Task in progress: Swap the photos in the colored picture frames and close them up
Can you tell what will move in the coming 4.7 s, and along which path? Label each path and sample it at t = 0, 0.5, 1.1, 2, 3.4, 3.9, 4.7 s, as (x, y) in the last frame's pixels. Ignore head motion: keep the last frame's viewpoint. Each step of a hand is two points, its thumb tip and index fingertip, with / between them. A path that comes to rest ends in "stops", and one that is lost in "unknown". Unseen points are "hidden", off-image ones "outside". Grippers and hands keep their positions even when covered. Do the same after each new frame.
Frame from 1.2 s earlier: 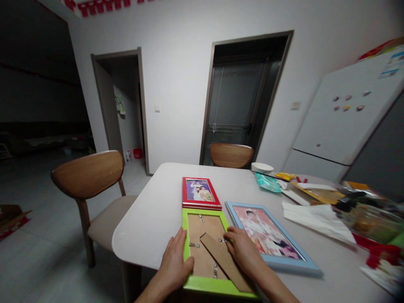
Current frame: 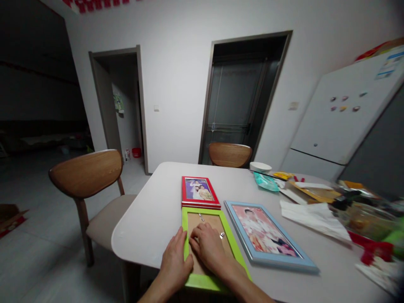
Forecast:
green picture frame: (211, 248) (212, 248) (212, 248) (213, 248) (215, 246) (222, 245) (220, 246)
brown backing board with stand: (210, 245) (211, 246) (211, 245) (211, 246) (155, 239) (134, 242) (134, 242)
beige card with small couple photo: hidden hidden hidden hidden (210, 243) (212, 241) (166, 244)
photo of woman in yellow dress: hidden hidden hidden hidden (218, 250) (230, 245) (181, 239)
left hand: (186, 257)/(185, 232) (187, 257)/(186, 232) (188, 256)/(187, 231) (189, 255)/(187, 231) (144, 232)/(142, 218) (201, 274)/(193, 238) (164, 251)/(163, 229)
right hand: (192, 238)/(193, 240) (202, 219)/(202, 222) (203, 219)/(200, 217) (214, 254)/(210, 241) (232, 242)/(231, 227) (237, 230)/(232, 214) (241, 240)/(234, 226)

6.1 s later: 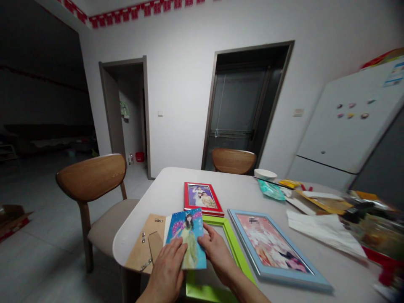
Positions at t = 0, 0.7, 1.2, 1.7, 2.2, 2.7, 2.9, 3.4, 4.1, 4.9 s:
beige card with small couple photo: (170, 237) (155, 243) (155, 243) (155, 243) (153, 239) (188, 219) (209, 245) (213, 250) (226, 253) (214, 250)
photo of woman in yellow dress: (186, 240) (195, 224) (222, 246) (220, 249) (219, 251) (219, 255) (229, 268) (222, 256) hidden hidden
left hand: (174, 270)/(187, 245) (181, 233)/(182, 221) (190, 254)/(188, 239) (201, 286)/(203, 258) (165, 244)/(169, 245) (175, 221)/(174, 222) (189, 233)/(186, 232) (199, 252)/(194, 236) (209, 287)/(202, 252) (216, 301)/(208, 262)
right hand: (196, 236)/(195, 223) (206, 228)/(200, 228) (230, 233)/(224, 226) (225, 236)/(220, 230) (226, 236)/(221, 227) (227, 237)/(222, 229) (225, 234)/(220, 226) (230, 231)/(219, 228) (233, 244)/(224, 234) (222, 238)/(223, 239)

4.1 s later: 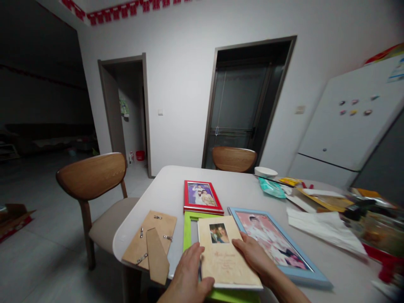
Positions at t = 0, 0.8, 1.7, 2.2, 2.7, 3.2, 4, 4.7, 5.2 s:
green picture frame: (215, 255) (215, 255) (215, 255) (215, 255) (215, 255) (215, 253) (215, 242) (210, 258) (214, 256)
brown backing board with stand: (151, 242) (151, 242) (151, 242) (148, 237) (161, 243) (147, 235) stops
beige card with small couple photo: (225, 250) (213, 247) (212, 249) (209, 248) (216, 250) (215, 250) (207, 234) (168, 252) (172, 256)
left hand: (207, 283)/(202, 249) (214, 298)/(207, 260) (205, 293)/(205, 259) (167, 262)/(165, 241) (170, 264)/(173, 243) (161, 249)/(164, 236) (213, 269)/(214, 235) (166, 246)/(167, 236) (174, 259)/(177, 250)
right hand: (232, 241)/(224, 232) (222, 236)/(223, 236) (206, 245)/(201, 233) (190, 258)/(186, 248) (175, 268)/(176, 246) (221, 246)/(222, 234) (223, 229)/(222, 231) (228, 247)/(226, 239) (201, 260)/(197, 244)

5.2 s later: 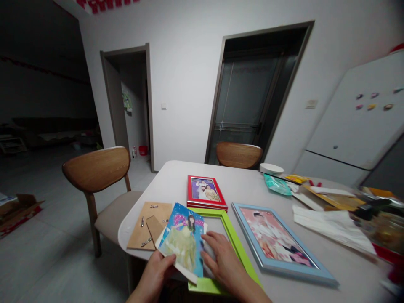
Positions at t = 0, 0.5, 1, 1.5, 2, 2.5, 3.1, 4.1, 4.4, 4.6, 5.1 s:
green picture frame: (218, 249) (218, 249) (218, 249) (216, 253) (212, 252) (211, 250) (207, 253) (208, 251) (208, 251) (208, 251) (215, 251)
brown backing board with stand: (151, 226) (151, 226) (151, 226) (151, 226) (151, 226) (151, 226) (151, 226) (151, 224) (153, 216) (165, 196) (210, 231)
beige card with small couple photo: (177, 248) (177, 247) (217, 236) (223, 239) (217, 243) (211, 246) (206, 250) (207, 248) (207, 248) (207, 248) (210, 266)
photo of woman in yellow dress: (183, 239) (183, 237) (192, 236) (202, 235) hidden hidden hidden hidden hidden hidden hidden
left hand: (178, 251)/(181, 243) (180, 249)/(182, 240) (214, 281)/(223, 247) (206, 285)/(201, 239) (203, 284)/(198, 234) (205, 291)/(198, 233) (203, 280)/(206, 250) (148, 243)/(145, 223) (147, 238)/(144, 217) (149, 225)/(147, 210) outside/(210, 266)
right hand: (205, 253)/(201, 238) (197, 256)/(193, 241) (221, 228)/(215, 215) (238, 241)/(224, 221) (226, 238)/(221, 223) (222, 242)/(217, 235) (214, 243)/(219, 234) (155, 246)/(160, 227) (170, 225)/(167, 217) (190, 213)/(186, 203) (230, 243)/(222, 234)

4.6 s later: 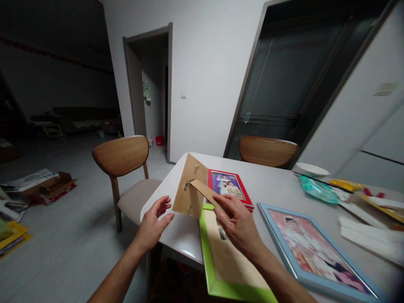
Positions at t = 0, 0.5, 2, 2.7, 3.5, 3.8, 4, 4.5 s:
green picture frame: (233, 253) (242, 250) (230, 240) (229, 239) (235, 242) stops
brown backing board with stand: (191, 187) (240, 230) (231, 239) (229, 237) (234, 240) stops
beige card with small couple photo: (231, 248) (234, 264) hidden hidden hidden hidden hidden hidden
left hand: (171, 213)/(168, 198) outside/(233, 264) (213, 281)/(216, 265) (215, 281)/(216, 265) (216, 282)/(217, 265) (215, 283)/(217, 265) (217, 285)/(218, 269) (219, 285)/(220, 267)
right hand: (215, 207)/(211, 196) (260, 245)/(249, 234) (238, 265)/(229, 253) (224, 262)/(224, 269) (250, 236)/(246, 244) (251, 239)/(249, 249) (231, 233)/(227, 238) (217, 230)/(216, 237)

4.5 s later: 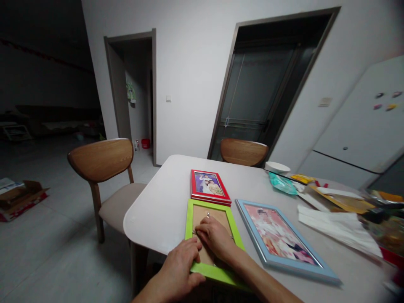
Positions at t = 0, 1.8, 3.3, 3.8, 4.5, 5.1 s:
green picture frame: (215, 240) hidden (280, 233) stops
red picture frame with purple photo: (209, 185) (209, 185) (212, 183) (224, 196) (220, 244) (219, 242)
right hand: (200, 228)/(200, 235) (250, 239)/(234, 233) (253, 234)/(244, 222) (233, 202)/(226, 191) (204, 271)/(191, 249) (234, 232)/(226, 233)

